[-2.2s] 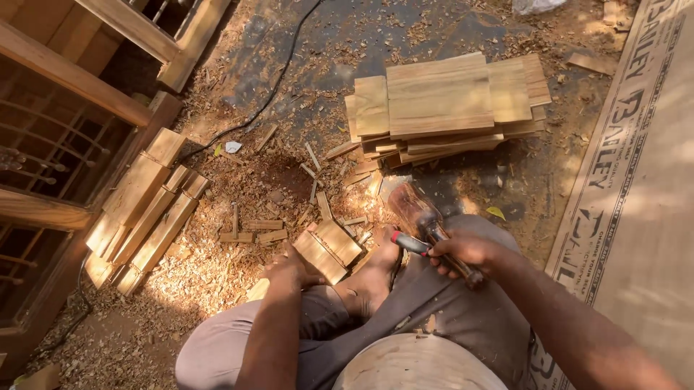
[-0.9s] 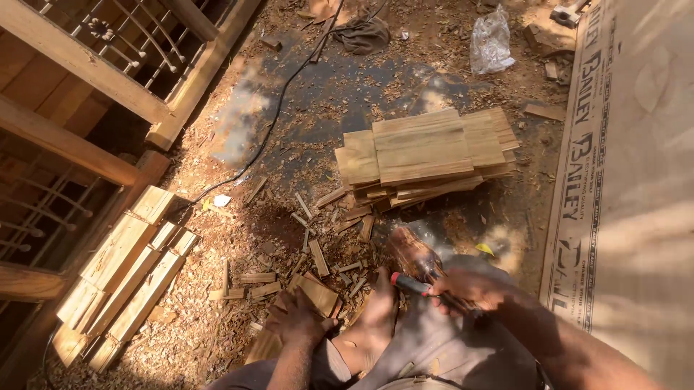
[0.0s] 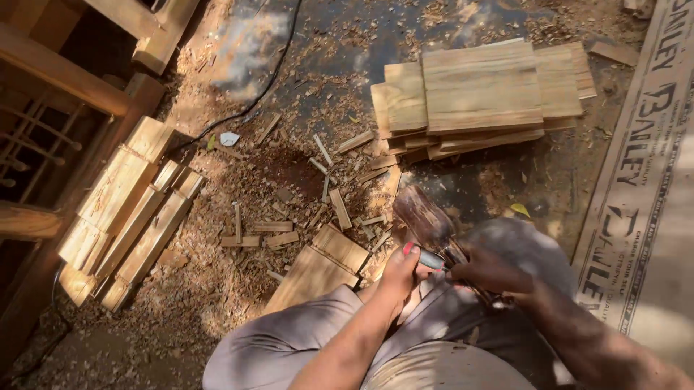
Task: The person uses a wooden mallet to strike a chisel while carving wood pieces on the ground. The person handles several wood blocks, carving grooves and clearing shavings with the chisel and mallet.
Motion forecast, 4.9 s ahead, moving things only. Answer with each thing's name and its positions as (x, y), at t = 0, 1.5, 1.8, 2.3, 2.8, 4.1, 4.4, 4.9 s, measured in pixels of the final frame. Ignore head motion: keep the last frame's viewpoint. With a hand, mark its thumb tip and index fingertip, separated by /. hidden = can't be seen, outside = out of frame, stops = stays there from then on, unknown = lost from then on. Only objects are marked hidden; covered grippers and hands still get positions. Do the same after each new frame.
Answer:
wooden mallet: (436, 231) (427, 222) (478, 199) (437, 228) (392, 225) (497, 202) (432, 233) (459, 228)
chisel with red and black handle: (427, 259) (332, 201) (337, 208) (338, 207) (351, 217) (366, 223) (375, 231) (376, 233)
left hand: (417, 247)/(426, 250) (348, 213)/(337, 194) (353, 217)/(344, 200) (354, 219)/(346, 204) (367, 228)/(358, 215) (382, 232)/(369, 210) (389, 240)/(382, 222) (390, 244)/(382, 226)
right hand: (451, 272)/(451, 258) (424, 268)/(420, 231) (459, 230)/(459, 232) (434, 270)/(440, 218) (404, 270)/(411, 213) (480, 238)/(491, 225) (441, 276)/(443, 208) (446, 278)/(456, 230)

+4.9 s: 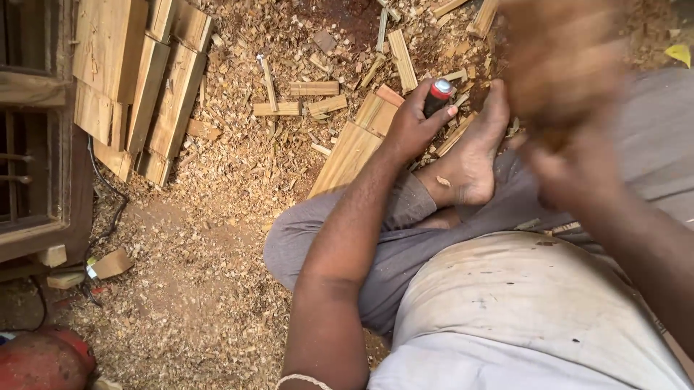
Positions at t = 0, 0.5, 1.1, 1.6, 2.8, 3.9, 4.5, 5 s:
wooden mallet: (562, 87) (632, 64) (609, 60) (523, 87) (593, 63) (425, 74) (481, 104) (551, 98)
chisel with red and black handle: (437, 97) (415, 80) (399, 77) (390, 77) (381, 68) (368, 68) (352, 100) (361, 112)
left hand: (455, 112)/(446, 89) (435, 92)/(422, 66) (419, 79)/(403, 57) (410, 84)/(395, 61) (402, 77)/(383, 49) (392, 72)/(374, 33) (378, 104)/(366, 97) (390, 112)/(373, 115)
right hand: (525, 153)/(557, 90) (584, 121)/(603, 103) (574, 117)/(615, 55) (528, 140)/(556, 42) (577, 93)/(571, 90) (461, 107)/(475, 28) (489, 158)/(507, 58) (506, 184)/(490, 162)

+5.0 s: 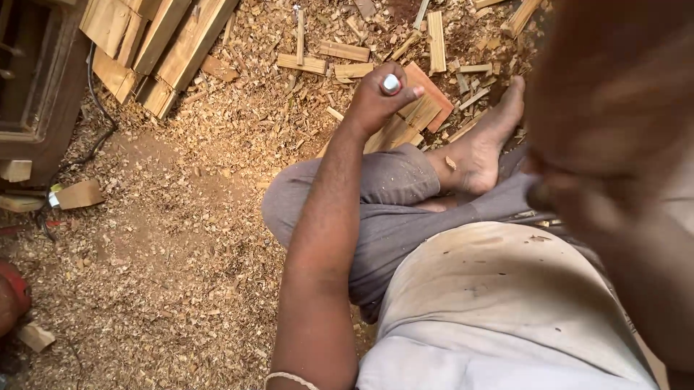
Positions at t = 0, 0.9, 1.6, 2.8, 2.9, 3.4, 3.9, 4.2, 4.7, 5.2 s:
wooden mallet: (613, 97) (595, 105) (521, 87) (629, 138) (633, 137) (641, 113) (548, 77) (579, 98) (589, 87) (561, 86)
chisel with red and black handle: (390, 85) (385, 88) (386, 91) (425, 57) (421, 50) (446, 55) (453, 42) (443, 37) (388, 72) (397, 88)
left hand: (420, 91)/(402, 90) (417, 97)/(412, 82) (417, 93)/(411, 80) (438, 78)/(431, 35) (436, 73)/(429, 32) (459, 75)/(454, 36) (461, 63)/(452, 14) (462, 53)/(450, 11) (422, 73)/(401, 76) (428, 91)/(405, 97)
right hand: (540, 178)/(530, 153) (562, 180)/(589, 122) (522, 157)/(567, 69) (616, 176)/(631, 162) (619, 179)/(638, 166) (625, 156)/(647, 134) (547, 117)/(557, 61) (578, 139)/(594, 94) (576, 131)/(596, 83) (546, 168)/(590, 68)

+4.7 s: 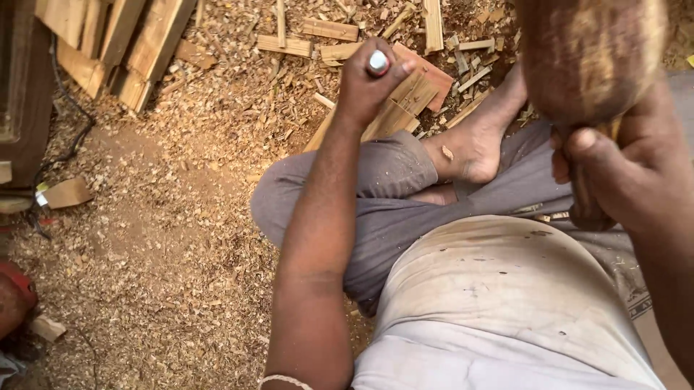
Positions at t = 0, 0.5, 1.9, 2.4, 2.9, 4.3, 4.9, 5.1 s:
wooden mallet: (591, 81) (559, 85) (535, 41) (606, 56) (607, 51) (614, 33) (612, 65) (619, 63)
chisel with red and black handle: (377, 64) (388, 80) (435, 69) (563, 95) (569, 76) (573, 64) (570, 94) (577, 93)
wide wooden board with tenon ends: (385, 117) (385, 117) (385, 117) (385, 117) (385, 117) (374, 38) (404, 15) (391, 5)
left hand: (413, 64)/(391, 67) (421, 82)/(397, 89) (454, 65)/(442, 50) (443, 105)/(437, 56) (429, 119)/(421, 45) outside (384, 81)/(288, 6) (330, 90)/(257, 21)
right hand: (576, 130)/(598, 75) (543, 175)/(591, 65) (502, 118)/(487, 108) (596, 116)/(596, 78) (600, 89)/(594, 85) (602, 82)/(591, 74) (611, 99)/(598, 91) (616, 98)/(602, 89)

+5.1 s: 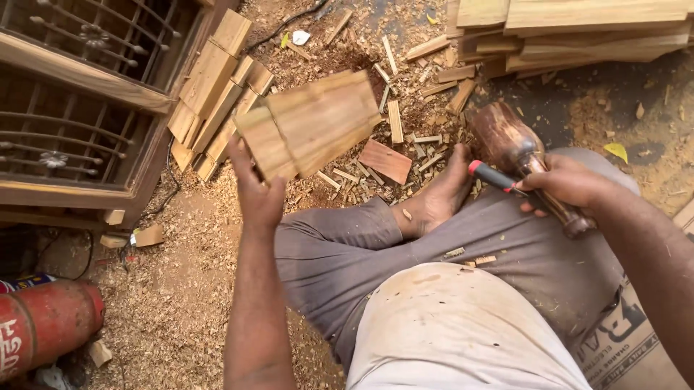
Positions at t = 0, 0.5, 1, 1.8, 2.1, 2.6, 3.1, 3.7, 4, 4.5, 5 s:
wooden mallet: (520, 155) (520, 157) (515, 156) (512, 155) (515, 146) (523, 141) (536, 140) (535, 131) (535, 142) (547, 146) (548, 138)
chisel with red and black handle: (494, 178) (491, 176) (487, 176) (485, 171) (487, 162) (494, 160) (540, 175) (542, 162) (520, 166) (520, 163) (523, 157)
wide wooden board with tenon ends: (310, 125) (324, 167) (315, 173) outside outside outside stops
wide wooden board with saw grooves: (206, 80) (206, 80) (206, 80) (206, 80) (206, 80) (206, 80) (172, 84) (175, 91) (184, 100) (255, 164) (257, 168)
left hand: (280, 176)/(231, 135) (269, 205)/(266, 198) (323, 196)/(298, 172) outside (486, 24)/outside (556, 18)/outside (190, 127)/(161, 116) (196, 121)/(142, 100) (205, 159)/(196, 153) (253, 236)/(246, 233) (242, 146)/(223, 147)
right hand: (521, 181)/(517, 174) (521, 181)/(516, 173) (516, 183)/(514, 176) (511, 178)/(508, 171) (513, 166)/(512, 159) (522, 168)/(518, 170) (530, 178)/(528, 185) (536, 170)/(537, 178) (539, 170)/(539, 178) (551, 167)/(549, 178) (551, 163)/(550, 174)

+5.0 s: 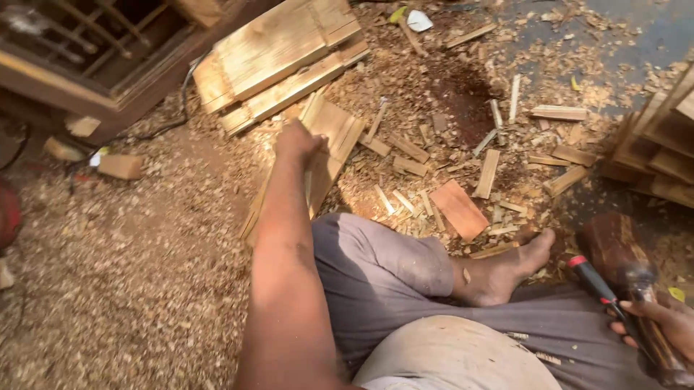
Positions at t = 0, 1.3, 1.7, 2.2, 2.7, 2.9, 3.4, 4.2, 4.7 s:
wooden mallet: (629, 276) (646, 280) (659, 284) (633, 265) (654, 293) (645, 294) (639, 291) (666, 292) (680, 332)
chisel with red and black handle: (593, 281) (604, 281) (616, 280) (594, 270) (614, 296) (604, 296) (597, 296) (617, 293) (630, 323)
wide wooden board with saw grooves: (314, 163) (303, 197) (321, 170) (341, 148) (473, 208) (448, 201) (407, 193) (413, 174) (466, 209)
left hand: (325, 140)/(301, 129) (227, 214)/(240, 187) (254, 173)/(261, 160) (339, 183)/(320, 168) (450, 217)/(445, 199) (412, 215)/(404, 193) (518, 255)/(515, 243) (586, 245)/(587, 251) (356, 284)/(356, 275)
right hand: (625, 301)/(615, 309) (628, 299)/(616, 305) (642, 298)/(629, 301) (619, 288)/(616, 281) (645, 313)/(629, 314) (636, 319)/(621, 318) (623, 320)/(617, 317) (656, 323)/(652, 311) (668, 354)/(659, 351)

